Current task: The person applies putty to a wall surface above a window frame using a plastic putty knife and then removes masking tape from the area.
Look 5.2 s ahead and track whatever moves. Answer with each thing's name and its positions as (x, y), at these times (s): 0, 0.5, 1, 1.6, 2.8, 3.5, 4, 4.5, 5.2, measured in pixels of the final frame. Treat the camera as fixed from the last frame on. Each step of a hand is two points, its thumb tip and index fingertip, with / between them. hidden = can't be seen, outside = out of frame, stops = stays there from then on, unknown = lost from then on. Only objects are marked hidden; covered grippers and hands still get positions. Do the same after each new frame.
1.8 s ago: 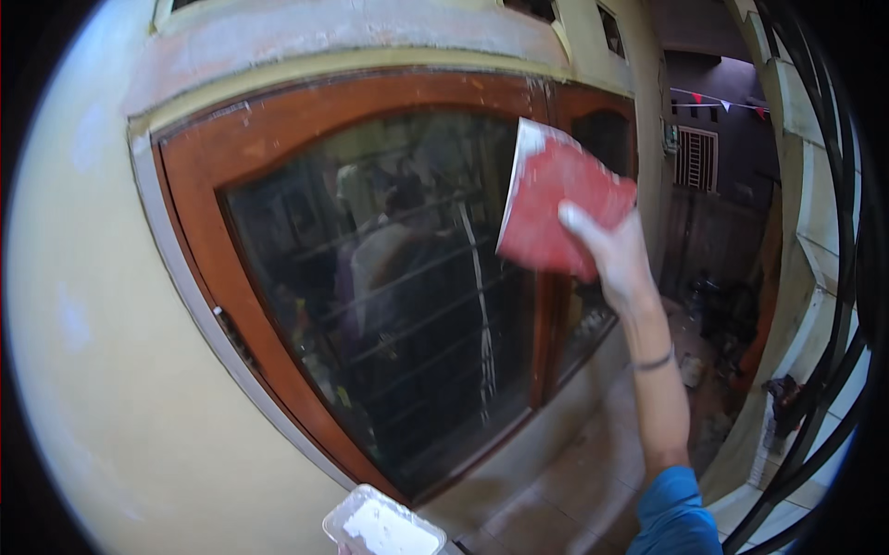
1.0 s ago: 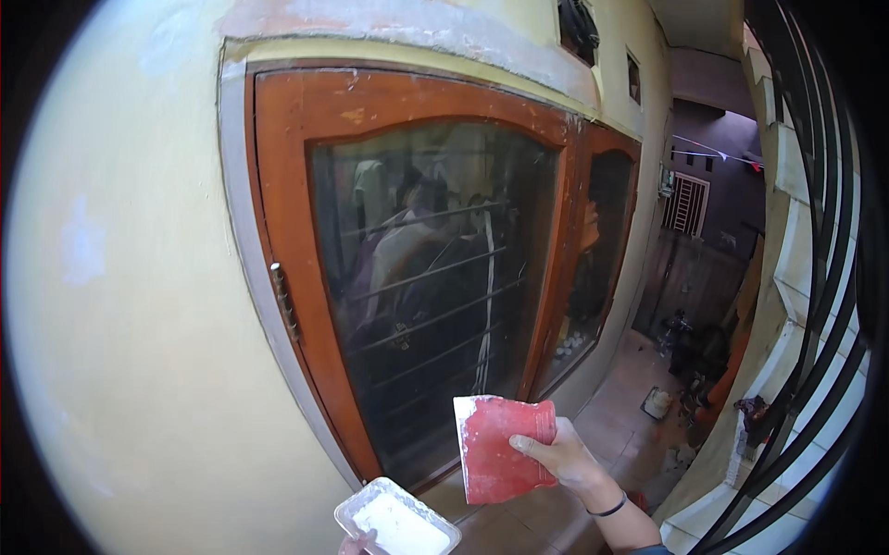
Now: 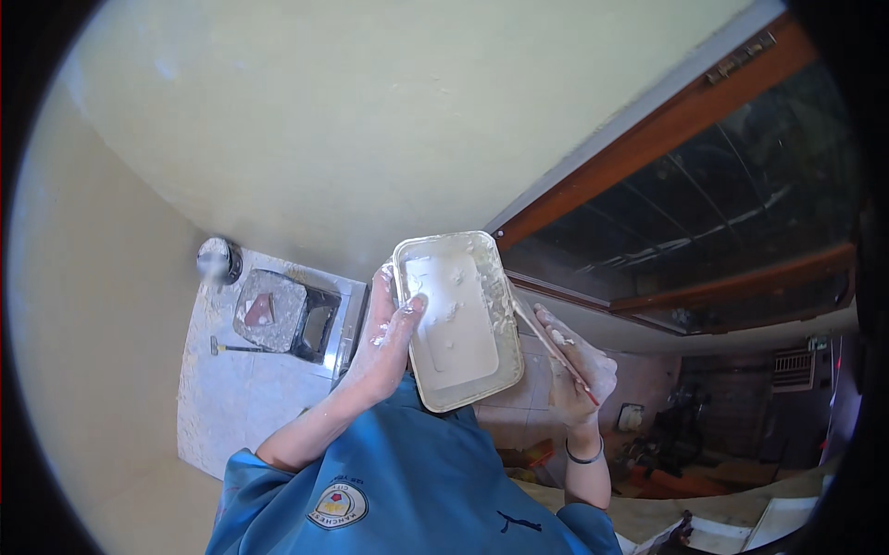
red plastic putty knife: (553, 347) (546, 317) (628, 300) (541, 302) (613, 267) (557, 310) (515, 312) (507, 335) (572, 374)
clear plastic tub of white putty: (457, 321) (451, 324) (470, 328) (487, 323) (472, 324) (465, 318) (455, 314) (453, 310) (504, 310)
left hand: (414, 295)/(408, 265) (399, 303)/(399, 272) (437, 307)/(432, 259) (454, 309)/(443, 246) (432, 298)/(432, 246) (430, 284)/(435, 244) (412, 281)/(420, 249) (412, 283)/(413, 251) (470, 270)/(481, 252)
right hand: (547, 353)/(547, 331) (551, 353)/(546, 323) (653, 309)/(652, 279) (562, 316)/(557, 262) (618, 259)/(595, 184) (568, 308)/(570, 260) (529, 302)/(544, 257) (517, 337)/(532, 287) (591, 354)/(579, 327)

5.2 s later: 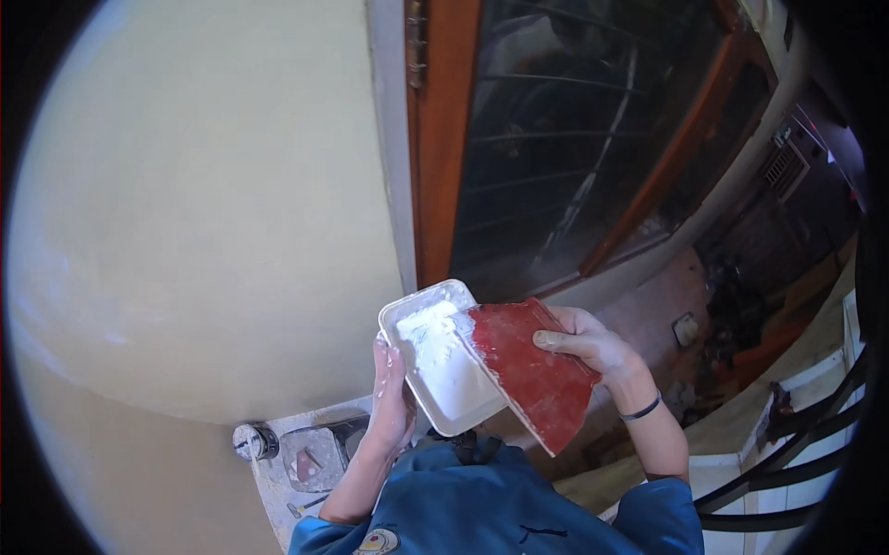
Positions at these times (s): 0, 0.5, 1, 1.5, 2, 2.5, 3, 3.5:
red plastic putty knife: (532, 368) (569, 385) (581, 344) (752, 132) hidden hidden hidden hidden
clear plastic tub of white putty: (444, 357) (489, 354) (474, 341) (447, 342) (397, 366) (330, 385) (297, 399) (306, 377)
left hand: (389, 349)/(400, 325) (440, 331)/(450, 312) (418, 325)/(436, 304) (399, 339)/(420, 322) (359, 379)/(382, 356) (310, 394)/(338, 369) (282, 400)/(313, 376) (288, 395)/(318, 373)
right hand: (533, 342)/(513, 326) (575, 359)/(557, 343) (600, 326)/(577, 307) (771, 148)/(762, 128) unknown

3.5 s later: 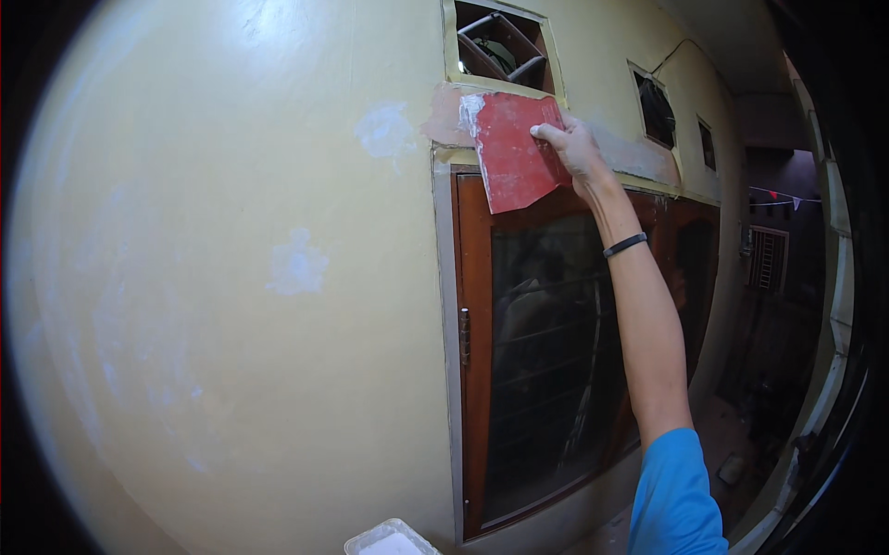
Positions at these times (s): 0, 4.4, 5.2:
red plastic putty knife: (515, 150) (594, 114) (519, 168)
clear plastic tub of white putty: (390, 547) (427, 536) hidden
right hand: (535, 129)/(530, 122) (607, 95)/(608, 99) (521, 138)/(554, 150)

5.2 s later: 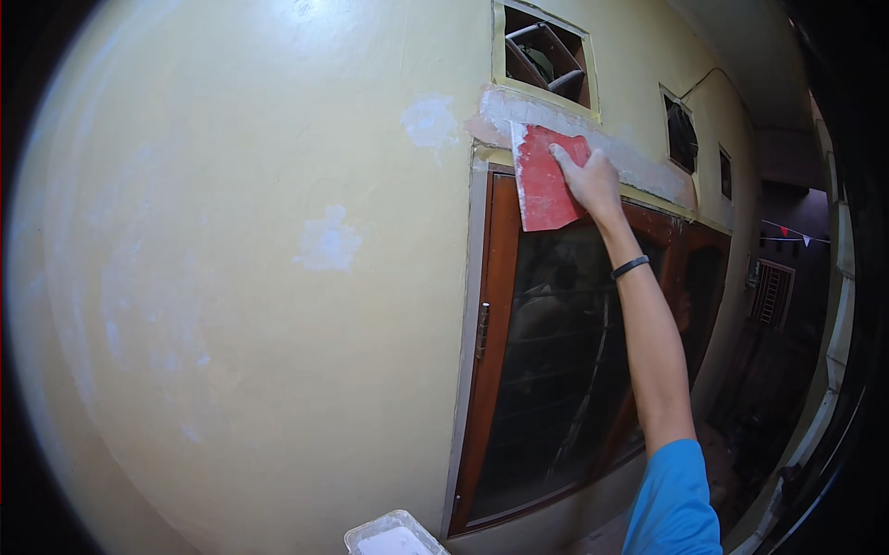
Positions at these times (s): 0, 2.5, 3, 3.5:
red plastic putty knife: (549, 176) (606, 169) (609, 175) (649, 174)
right hand: (555, 149)/(583, 163) (614, 146)/(646, 151) (615, 160)/(637, 176) (654, 152)/(658, 146)

